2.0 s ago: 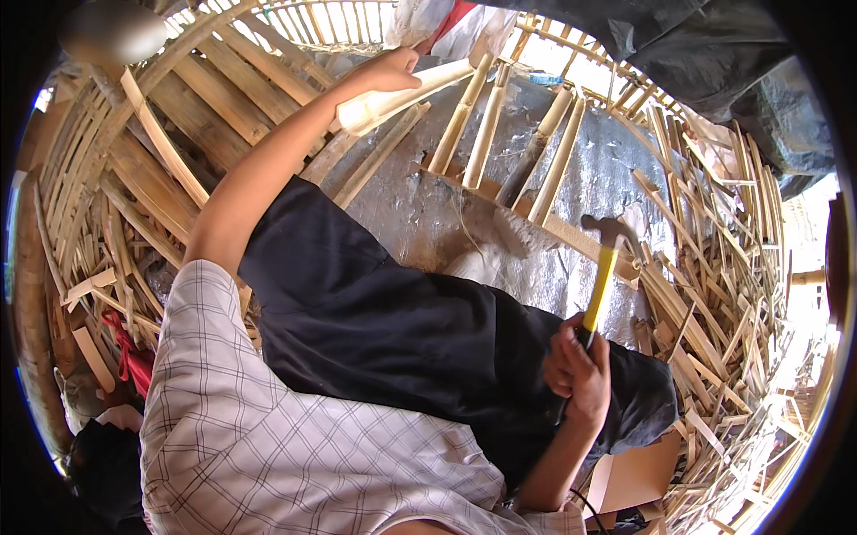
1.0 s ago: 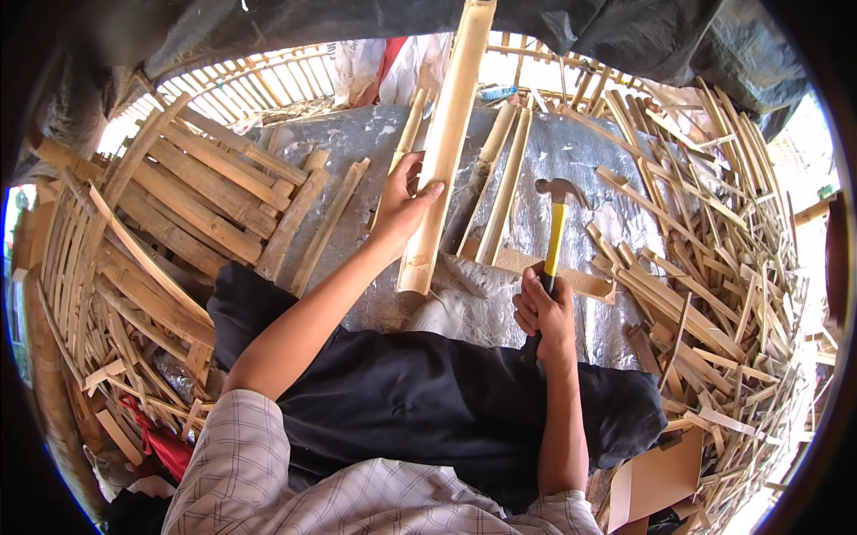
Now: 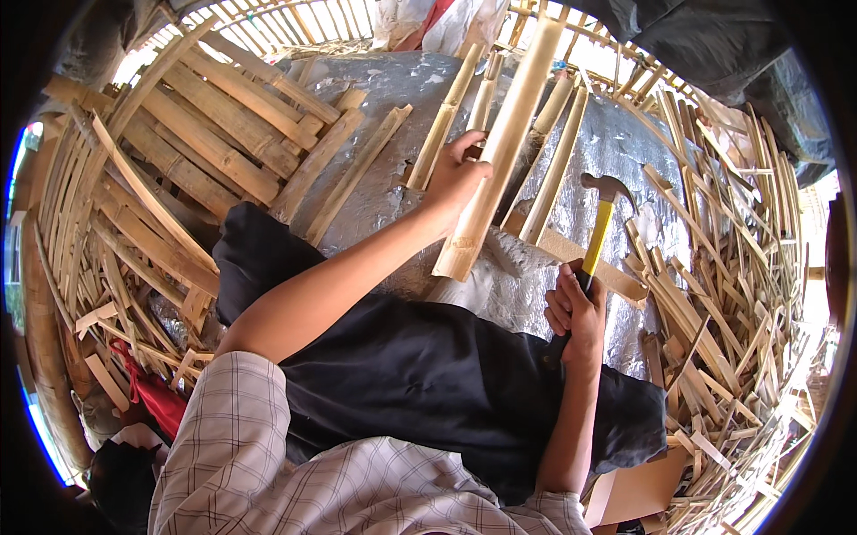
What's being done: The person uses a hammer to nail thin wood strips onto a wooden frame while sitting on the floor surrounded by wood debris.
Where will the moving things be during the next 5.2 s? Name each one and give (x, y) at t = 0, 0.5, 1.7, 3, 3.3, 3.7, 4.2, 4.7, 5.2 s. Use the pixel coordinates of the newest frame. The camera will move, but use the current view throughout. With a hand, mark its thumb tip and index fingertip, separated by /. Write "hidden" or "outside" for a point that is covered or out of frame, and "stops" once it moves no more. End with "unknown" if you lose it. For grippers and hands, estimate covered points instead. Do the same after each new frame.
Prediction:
claw hammer with yellow and black handle: (592, 257) (589, 254) (586, 325) (590, 318) (589, 318) (589, 315) (588, 313) (587, 312) (582, 296)
wide split bamboo slat: (503, 147) (539, 185) (321, 169) (395, 225) (395, 220) (390, 217) (334, 129) (345, 147) (345, 147)
left hand: (496, 175)/(486, 140) (521, 210)/(521, 188) (368, 81)/(365, 64) (393, 249)/(388, 242) (395, 250)/(390, 246) (386, 240)/(386, 240) (319, 156)/(315, 140) (320, 144)/(320, 122) (325, 104)/(340, 75)
right hand: (565, 267)/(565, 278) (563, 266)/(562, 277) (564, 342)/(562, 345) (569, 329)/(564, 338) (569, 328)/(564, 337) (569, 327)/(564, 338) (569, 324)/(564, 335) (567, 323)/(563, 334) (561, 303)/(562, 311)

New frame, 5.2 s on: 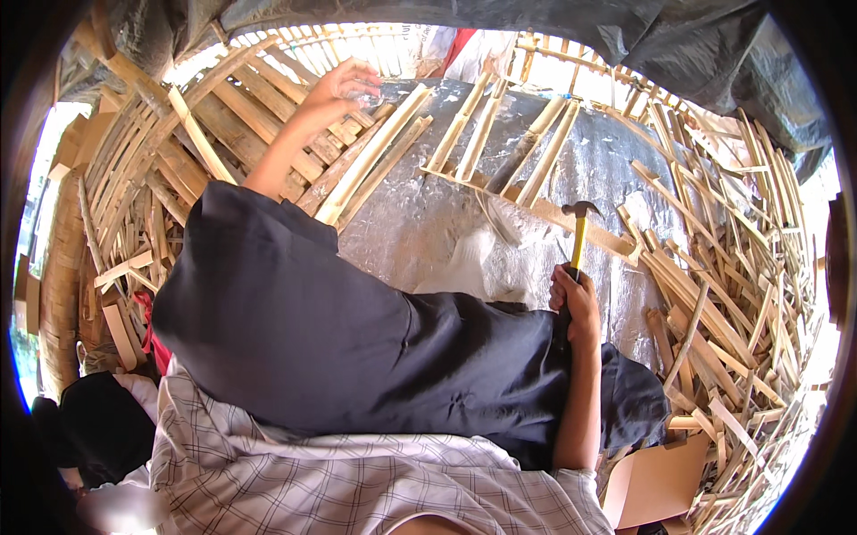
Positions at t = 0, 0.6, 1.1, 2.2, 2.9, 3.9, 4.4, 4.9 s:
claw hammer with yellow and black handle: (576, 261) (560, 252) (574, 220) (594, 218) (478, 243) (463, 245) (461, 249) (522, 196)
bamboo frame of four slats and a crosspiece: (502, 154) (502, 154) (502, 154) (504, 166) (512, 151) (515, 149) (507, 165) (507, 171)
left hand: (366, 96)/(378, 77) (393, 58)/(428, 58) (433, 144)/(448, 137) (458, 160)/(447, 155) (469, 133)/(469, 128) (470, 135)/(471, 132) (463, 168)/(462, 161) (461, 186)/(460, 178)
right hand: (557, 268)/(559, 276) (542, 257)/(543, 268) (553, 219)/(552, 234) (581, 209)/(583, 210) (506, 248)/(489, 235) (495, 245)/(463, 236) (487, 245)/(464, 239) (515, 208)/(523, 197)

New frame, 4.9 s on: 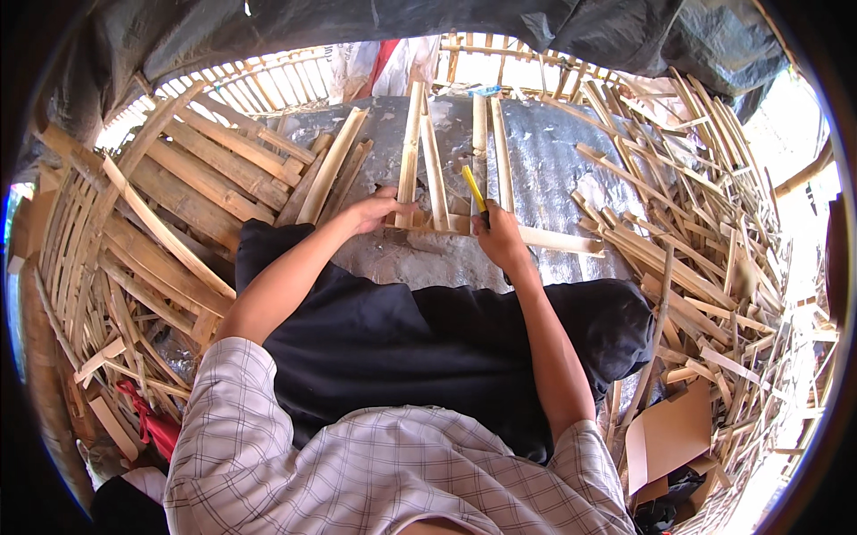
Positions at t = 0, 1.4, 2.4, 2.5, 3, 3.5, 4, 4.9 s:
claw hammer with yellow and black handle: (481, 205) (469, 207) (499, 208) (498, 206) (494, 201) (496, 201) (496, 201) (520, 193)
left hand: (418, 206)/(414, 197) (408, 193)/(401, 188) (401, 190)/(387, 183) (402, 190)/(391, 182) (401, 188)/(395, 194) (402, 186)/(391, 195) (401, 185)/(395, 190) (400, 169)/(386, 188)
right hand: (477, 218)/(481, 205) (482, 230)/(480, 200) (498, 220)/(502, 203) (497, 219)/(501, 201) (496, 220)/(502, 196) (496, 219)/(499, 199) (494, 219)/(498, 199) (514, 199)/(520, 188)

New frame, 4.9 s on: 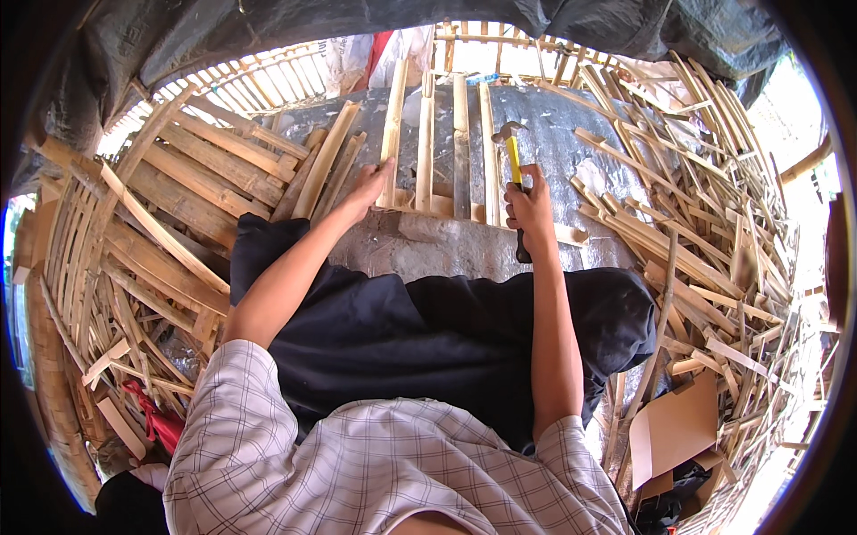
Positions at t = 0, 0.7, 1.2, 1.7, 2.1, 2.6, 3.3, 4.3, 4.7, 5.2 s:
claw hammer with yellow and black handle: (516, 179) (513, 178) (506, 177) (502, 172) (425, 198) (422, 195) (455, 171) (414, 199) (404, 194) (389, 204)
bamboo frame of four slats and a crosspiece: (445, 163) (383, 149) (350, 163) (368, 163) stops
left hand: (394, 160)/(383, 179) (335, 154)/(327, 160) (297, 177)/(290, 186) (359, 162)/(350, 158) (424, 157)/(433, 164) (444, 164)/(441, 175) (468, 155)/(468, 172) (440, 169)/(431, 183) (427, 164)/(419, 178) (405, 155)/(405, 169)
right hand: (510, 186)/(516, 175) (507, 186)/(515, 172) (500, 185)/(506, 173) (492, 190)/(501, 165) (464, 208)/(462, 202) (269, 339)/(245, 307) (299, 276)/(304, 229) (260, 313)/(281, 284) (251, 310)/(267, 303) (447, 195)/(447, 184)

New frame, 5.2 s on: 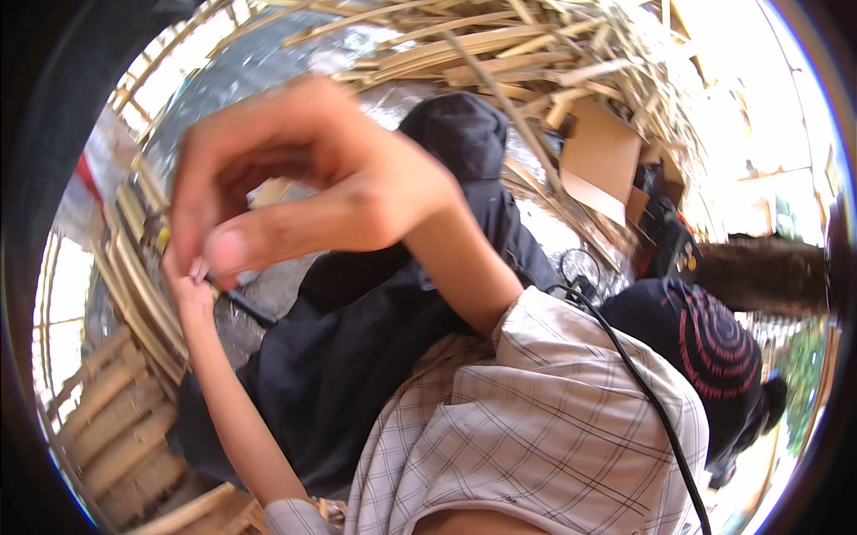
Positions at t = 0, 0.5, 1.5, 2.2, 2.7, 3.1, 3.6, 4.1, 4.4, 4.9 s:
claw hammer with yellow and black handle: (208, 278) (201, 269) (202, 265) (204, 261) (205, 263) (204, 263) (205, 252) (206, 255) (186, 297) (190, 296)
left hand: (173, 229)/(186, 239) (181, 226)/(188, 240) (182, 223)/(189, 237) (187, 219)/(194, 236) (187, 222)/(192, 236) (170, 226)/(182, 236) (171, 230)/(185, 242) (109, 270)/(135, 219) (91, 289)/(103, 235) (88, 292)/(97, 240)
right hand: (210, 273)/(199, 257) (656, 265)/(545, 212) (740, 388)/(763, 370) unknown

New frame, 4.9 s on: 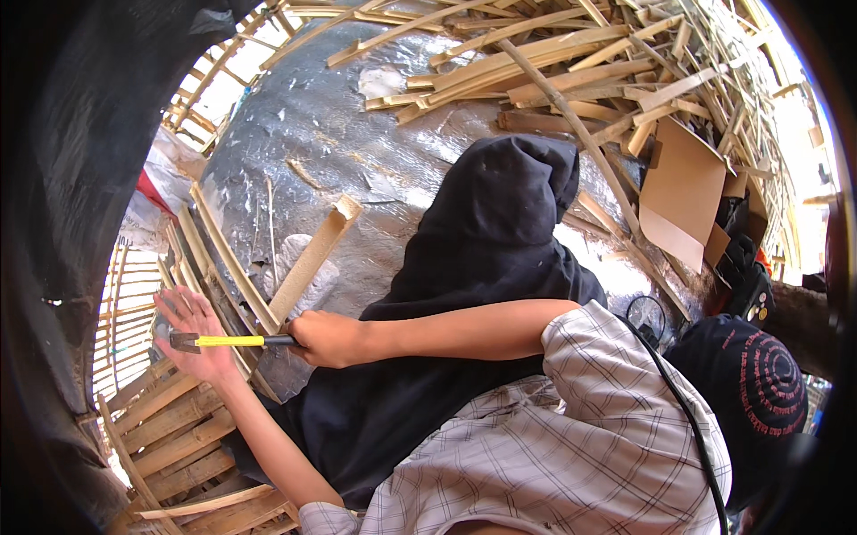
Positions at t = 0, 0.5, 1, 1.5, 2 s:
claw hammer with yellow and black handle: (248, 341) (242, 343) (234, 329) (242, 252) (242, 262)
left hand: (155, 339)/(158, 294) (160, 347)/(156, 296) (156, 339)/(163, 295) (166, 335)/(145, 324) outside
right hand: (298, 353)/(305, 346) (296, 355)/(301, 349) (289, 343)/(293, 339) (282, 292)/(287, 292) (291, 288)/(299, 288)

